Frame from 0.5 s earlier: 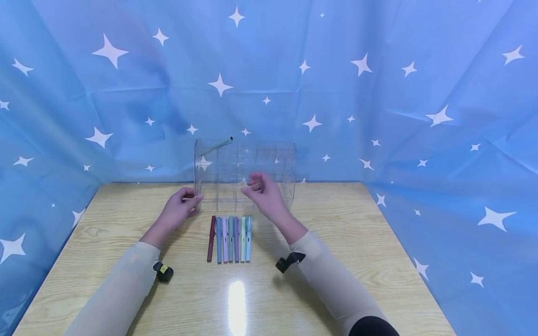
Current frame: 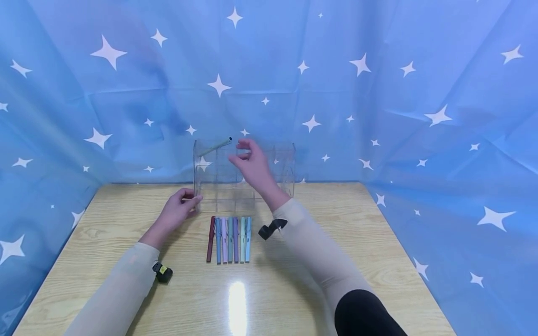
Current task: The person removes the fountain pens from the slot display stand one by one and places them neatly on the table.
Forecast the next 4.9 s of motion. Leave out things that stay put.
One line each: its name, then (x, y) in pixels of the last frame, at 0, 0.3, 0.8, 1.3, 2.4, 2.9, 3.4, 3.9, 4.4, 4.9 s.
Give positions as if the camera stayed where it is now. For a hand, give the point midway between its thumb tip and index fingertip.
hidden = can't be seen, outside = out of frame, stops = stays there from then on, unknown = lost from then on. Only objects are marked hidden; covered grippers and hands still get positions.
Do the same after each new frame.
teal green fountain pen: (215, 147) (215, 147) (215, 147) (214, 146) (223, 142) (238, 146) (247, 167) (250, 184) (254, 189) (254, 196)
right hand: (239, 148) (233, 144) (222, 144) (216, 145) (226, 140) (240, 144) (250, 165) (254, 183) (256, 188) (260, 187)

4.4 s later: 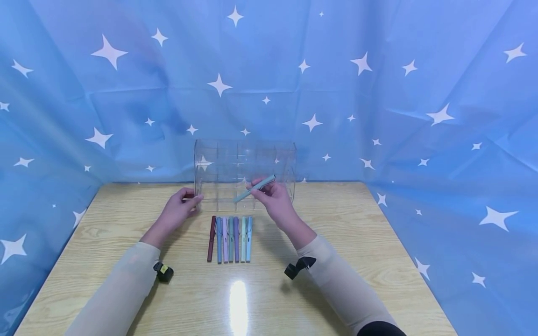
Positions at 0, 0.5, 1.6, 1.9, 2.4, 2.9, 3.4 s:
teal green fountain pen: (255, 189) (255, 195) (257, 212) (257, 222) (254, 232) (254, 239) (253, 239)
right hand: (257, 188) (261, 186) (263, 197) (262, 206) (259, 218) (258, 225) (257, 227)

